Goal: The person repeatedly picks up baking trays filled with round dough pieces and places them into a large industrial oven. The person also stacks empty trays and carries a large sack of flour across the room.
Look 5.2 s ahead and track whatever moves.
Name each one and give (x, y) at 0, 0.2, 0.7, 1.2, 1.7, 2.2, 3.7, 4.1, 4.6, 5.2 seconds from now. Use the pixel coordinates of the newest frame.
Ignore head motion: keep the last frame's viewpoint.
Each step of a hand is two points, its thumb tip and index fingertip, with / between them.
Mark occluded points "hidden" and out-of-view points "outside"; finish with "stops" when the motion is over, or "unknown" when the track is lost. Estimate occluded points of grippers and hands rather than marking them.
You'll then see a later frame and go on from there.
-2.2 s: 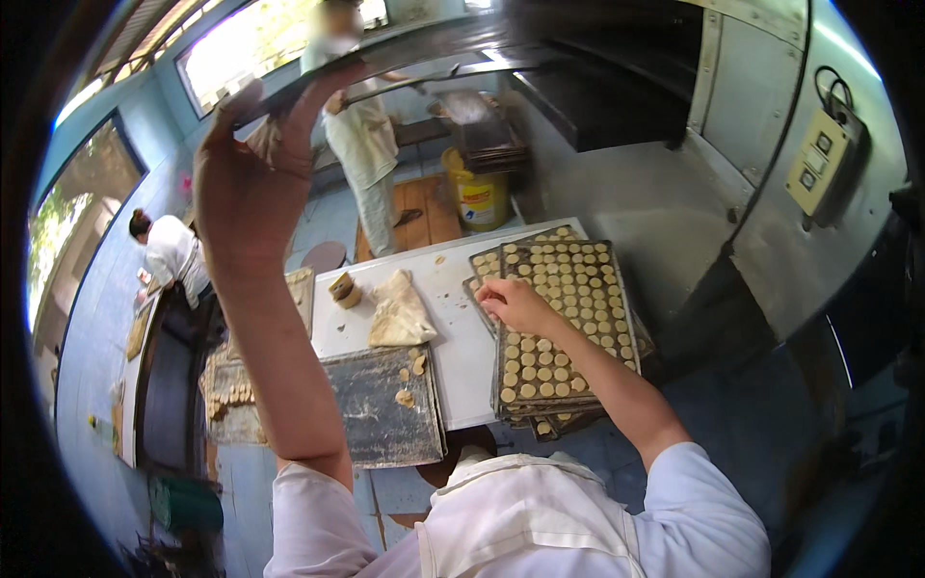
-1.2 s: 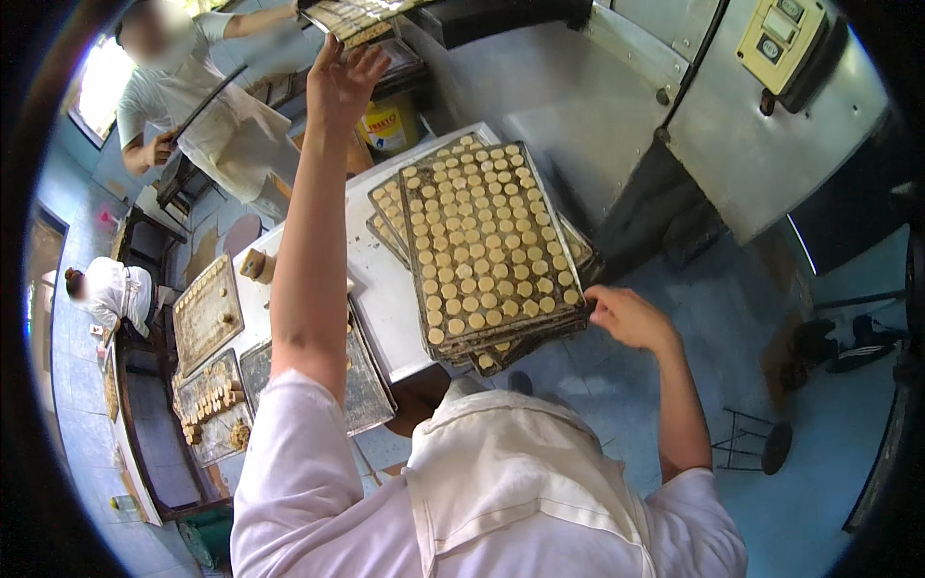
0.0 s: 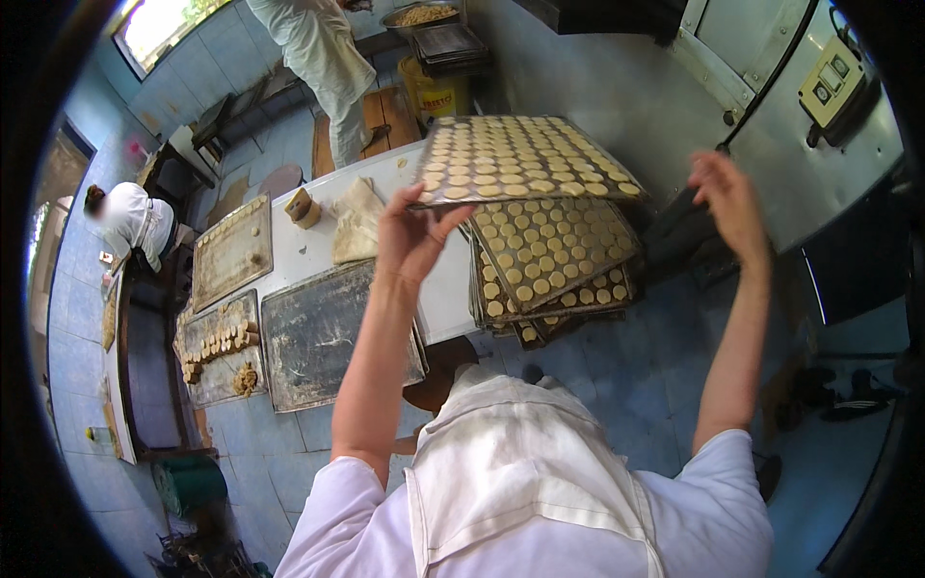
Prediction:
baking tray of dough rounds: (517, 159) (446, 117) outside outside outside outside hidden hidden hidden hidden
baking tray of dough rounds: (552, 243) (552, 243) (552, 243) (552, 243) (552, 243) (552, 243) (437, 124) (319, 58) outside outside
left hand: (416, 186)/(443, 171) (306, 166)/(335, 140) (150, 1)/outside outside outside (492, 35)/(488, 38) (317, 199)/(337, 175) (156, 182)/(182, 135) (253, 4)/outside outside/(459, 4)
right hand: (699, 164)/(693, 159) (838, 110)/(846, 86) unknown

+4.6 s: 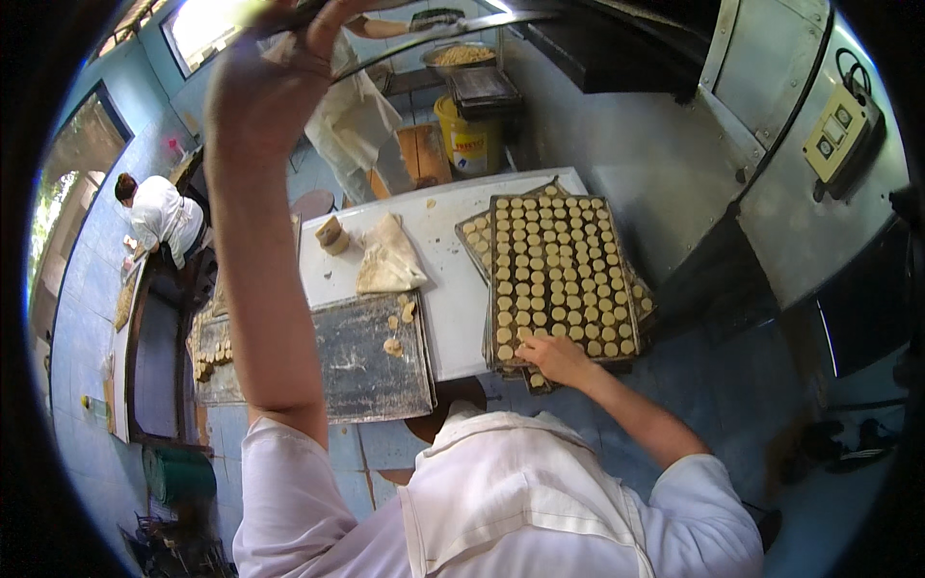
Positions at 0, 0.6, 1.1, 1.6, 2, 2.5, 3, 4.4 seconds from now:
baking tray of dough rounds: (325, 7) (553, 44) hidden hidden hidden hidden hidden hidden
baking tray of dough rounds: (559, 275) (559, 275) (559, 275) (553, 273) (553, 263) (485, 213) (418, 130) (610, 112)
left hand: (304, 44)/(318, 4) (480, 49)/(492, 56) (484, 320)/(469, 321) (497, 353)/(492, 359) (497, 326)/(503, 309) (400, 317)/(410, 278) (283, 292)/(302, 256) (498, 220)/(514, 191)
right hand: (536, 354)/(525, 353) (516, 385)/(517, 382) (645, 250)/(639, 236) (841, 107)/(853, 99) (845, 116)/(859, 100) (841, 116)/(854, 100) (821, 94)/(854, 96) (833, 110)/(856, 98)

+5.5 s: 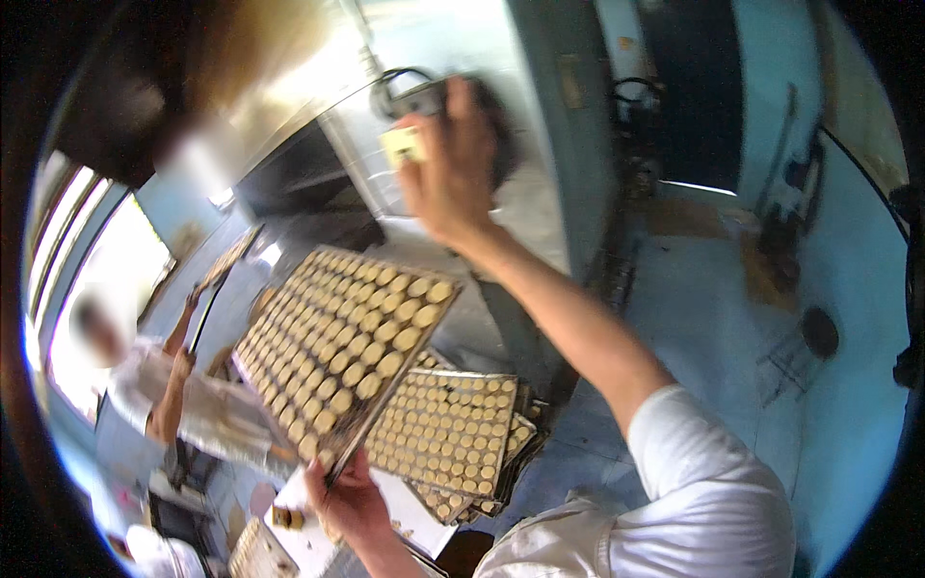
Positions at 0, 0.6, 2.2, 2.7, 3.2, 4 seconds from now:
baking tray of dough rounds: (340, 347) (314, 338) (278, 270) hidden hidden hidden
baking tray of dough rounds: (445, 431) (445, 431) (417, 443) (330, 459) (262, 445) (292, 345)
left hand: (310, 463)/(314, 438) (309, 410)/(301, 379) (485, 486)/(491, 482) (335, 514)/(334, 499) (259, 533)/(256, 499) (326, 401)/(314, 378)
right hand: (408, 159)/(413, 117) (455, 163)/(456, 130) unknown

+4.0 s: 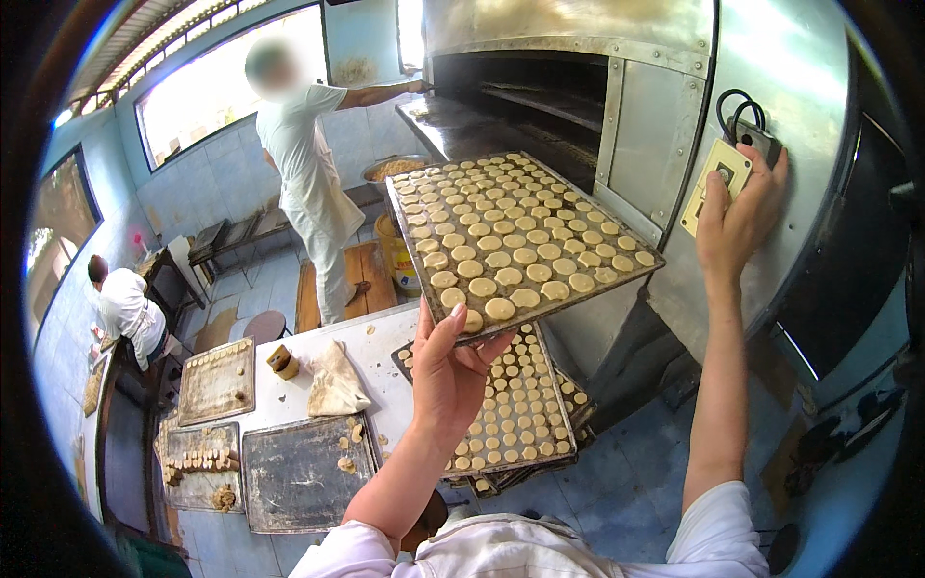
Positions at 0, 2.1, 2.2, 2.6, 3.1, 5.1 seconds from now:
baking tray of dough rounds: (509, 405) (487, 375) (476, 365) (362, 291) (422, 173) hidden
baking tray of dough rounds: hidden (468, 443) (468, 443) (468, 443) (468, 443) (475, 389)
left hand: (461, 309)/(455, 274) (440, 416)/(446, 394) (415, 401)/(427, 377) (259, 344)/(282, 316) (232, 179)/(287, 143) (450, 441)/(458, 436)

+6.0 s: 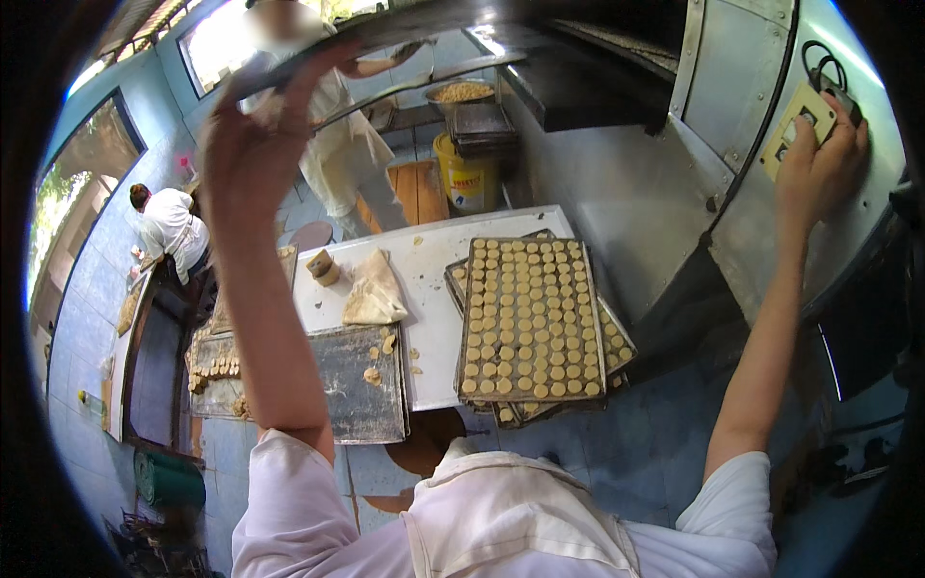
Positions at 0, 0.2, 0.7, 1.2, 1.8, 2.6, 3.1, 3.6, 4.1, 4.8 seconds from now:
baking tray of dough rounds: (448, 17) (548, 44) (543, 55) (497, 45) hidden hidden hidden hidden hidden hidden
baking tray of dough rounds: (530, 318) (530, 318) (530, 318) (536, 313) (518, 314) (391, 237) (338, 181) (341, 238) (395, 245) (213, 365)
left hand: (263, 74)/(309, 44) (407, 55)/(425, 51) (475, 100)/(485, 100) (471, 384)/(457, 383) (466, 371)/(475, 371) (311, 270)/(340, 244) (225, 204)/(295, 169) (226, 232)/(313, 199) (229, 308)/(281, 276) (206, 526)/(188, 488)
right hand: (811, 115)/(827, 96) (815, 121)/(833, 101) (804, 116)/(830, 96) (782, 137)/(839, 105) (791, 126)/(826, 111) (787, 123)/(818, 118) (524, 207)/(543, 181) (506, 175)/(511, 173) (517, 227)/(524, 218) (558, 284)/(566, 281)

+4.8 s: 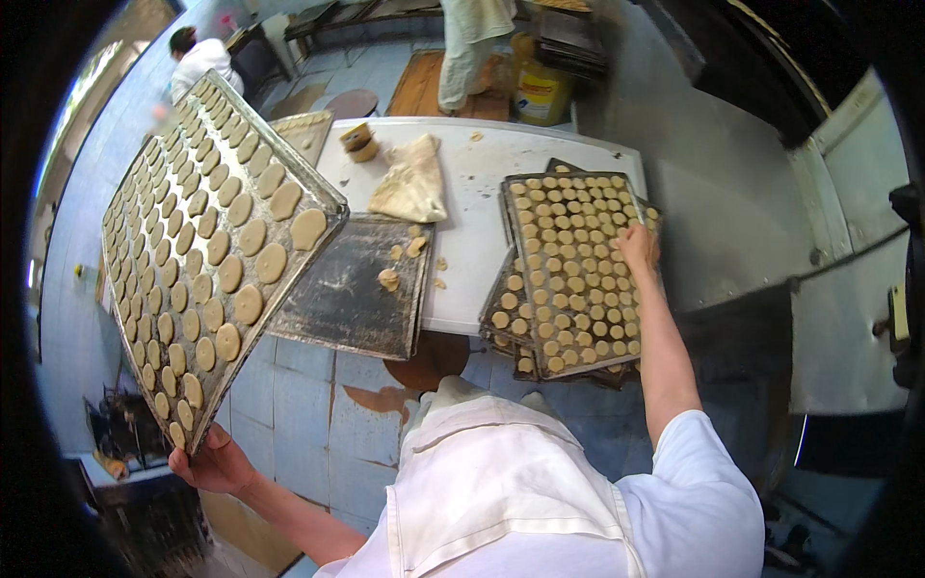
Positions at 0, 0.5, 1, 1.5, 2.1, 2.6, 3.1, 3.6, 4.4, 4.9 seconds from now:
baking tray of dough rounds: (202, 253) (152, 307) (124, 366) (160, 338) (137, 315) (132, 328) (123, 323) (138, 307) (153, 316) (163, 317)
dough scraps: (399, 263) (399, 263) (399, 263) (399, 263) (399, 263) (394, 208) (388, 182) (424, 202) (503, 250) (320, 232)
left hand: (179, 455)/(162, 409) (164, 479)/(150, 446) (153, 515)/(137, 489) (164, 486)/(153, 459) (176, 418)/(158, 380) (188, 427)/(159, 396) (188, 434)/(158, 403) (181, 420)/(164, 388) (180, 500)/(156, 457) (190, 515)/(162, 471)
right hand: (615, 235)/(624, 235) (452, 274)/(450, 270) (500, 140)/(505, 129) (439, 207)/(446, 204) (461, 224)/(456, 220) (400, 209)/(405, 193) (397, 192)/(387, 181) (418, 225)/(402, 221) (515, 235)/(507, 236) (441, 267)/(443, 285)

